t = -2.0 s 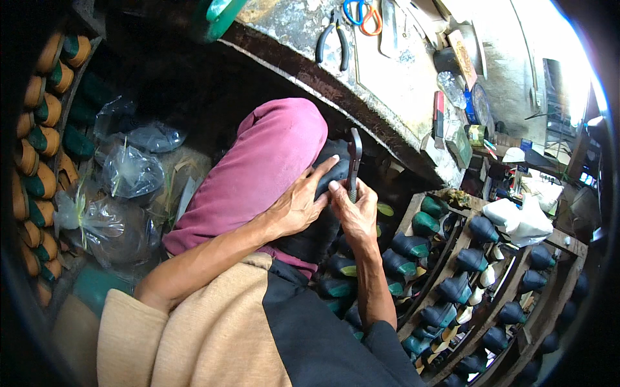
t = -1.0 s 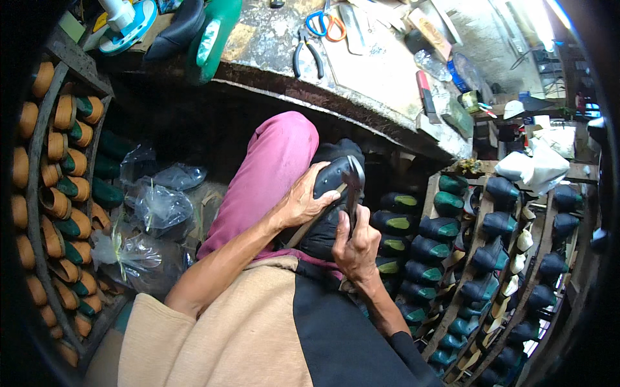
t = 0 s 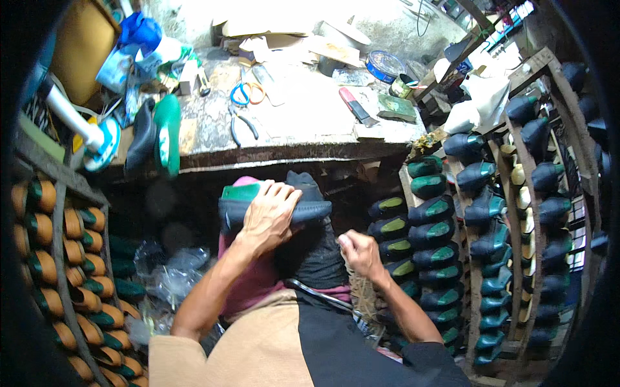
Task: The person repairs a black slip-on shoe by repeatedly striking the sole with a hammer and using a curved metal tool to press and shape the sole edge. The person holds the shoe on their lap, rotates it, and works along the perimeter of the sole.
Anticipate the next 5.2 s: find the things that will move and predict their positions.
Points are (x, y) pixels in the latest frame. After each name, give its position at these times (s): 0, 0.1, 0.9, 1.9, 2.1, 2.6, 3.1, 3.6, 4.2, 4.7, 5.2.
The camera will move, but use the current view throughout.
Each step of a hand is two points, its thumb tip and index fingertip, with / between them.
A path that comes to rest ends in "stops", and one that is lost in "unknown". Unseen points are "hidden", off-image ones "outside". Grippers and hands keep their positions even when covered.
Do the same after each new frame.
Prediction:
black slip-on shoe on a green last: (275, 209) (275, 210) (275, 204) (276, 209) (293, 199) (291, 198) (294, 203) (257, 225) (291, 232) (286, 224) (282, 237)
cobbler's hammer with wooden handle: hidden hidden (333, 202) (350, 195) (357, 176) (351, 194) (349, 187) (339, 206) (354, 240) (378, 221) (316, 214)
left hand: (306, 228)/(309, 188) (297, 235)/(303, 195) (297, 221)/(295, 192) (299, 221)/(294, 190) (303, 218)/(297, 192) (301, 216)/(294, 192) (305, 222)/(302, 192) (254, 243)/(247, 213) (307, 257)/(304, 226) (330, 243)/(327, 219) (291, 272)/(297, 239)
right hand: (343, 242)/(344, 245) (344, 213)/(347, 216) (329, 215)/(334, 222) (359, 212)/(357, 221) (367, 186)/(372, 203) (356, 208)/(349, 225) (361, 201)/(364, 206) (334, 231)/(316, 247) (364, 252)/(355, 249) (380, 238)/(395, 232) (346, 215)/(367, 245)

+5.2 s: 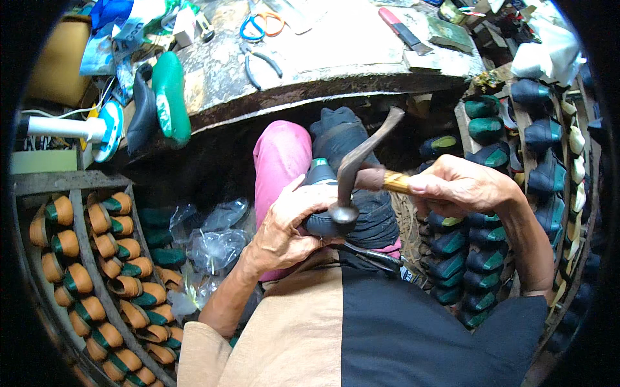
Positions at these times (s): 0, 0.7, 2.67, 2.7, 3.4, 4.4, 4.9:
black slip-on shoe on a green last: (323, 203) (281, 185) (318, 186) (319, 184) (317, 184) (325, 183) (315, 183)
curved metal lasting pliers: (373, 257) (373, 257) (346, 232) (347, 230) (359, 239) (330, 226) (318, 221)
cobbler's hammer with wooden handle: (366, 178) (385, 152) hidden hidden hidden hidden hidden
left hand: (334, 244)/(341, 206) (260, 209)/(242, 170) (296, 195)/(276, 168) (295, 195)/(275, 167) (293, 194)/(269, 171) (300, 197)/(274, 176) (302, 194)/(275, 179)
right hand: (407, 184)/(428, 219) (390, 166)/(398, 172) (352, 239)/(370, 236) (352, 238)/(372, 235) (361, 257)/(380, 257) (327, 245)/(336, 249) (326, 234)/(332, 235)

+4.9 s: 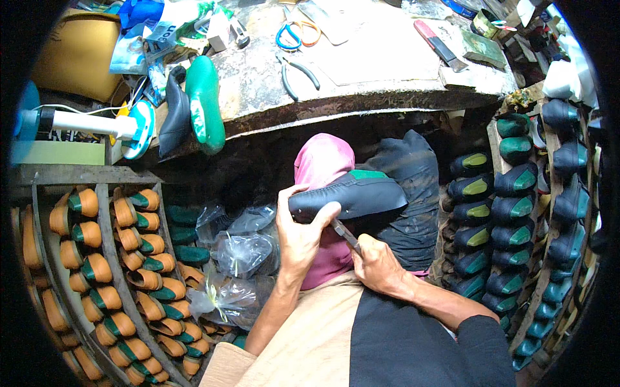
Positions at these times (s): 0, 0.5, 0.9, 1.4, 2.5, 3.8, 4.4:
black slip-on shoe on a green last: (348, 198) (355, 205) (358, 203) (353, 198) (339, 188) (346, 195) (346, 192)
curved metal lasting pliers: (348, 236) (407, 184) (363, 213) (406, 75) (358, 153) (356, 196) (352, 189)
left hand: (335, 209)/(308, 191) (343, 214)/(314, 207) (347, 215)/(317, 206) (342, 192)/(313, 189) (345, 193)/(317, 181) (347, 197)/(314, 182) (339, 195)/(311, 181)
right hand: (354, 248)/(360, 250) (390, 208)/(390, 230) (358, 232)/(373, 247) (403, 102)/(413, 98) (345, 180)/(347, 180) (370, 222)/(368, 207) (365, 215)/(364, 202)

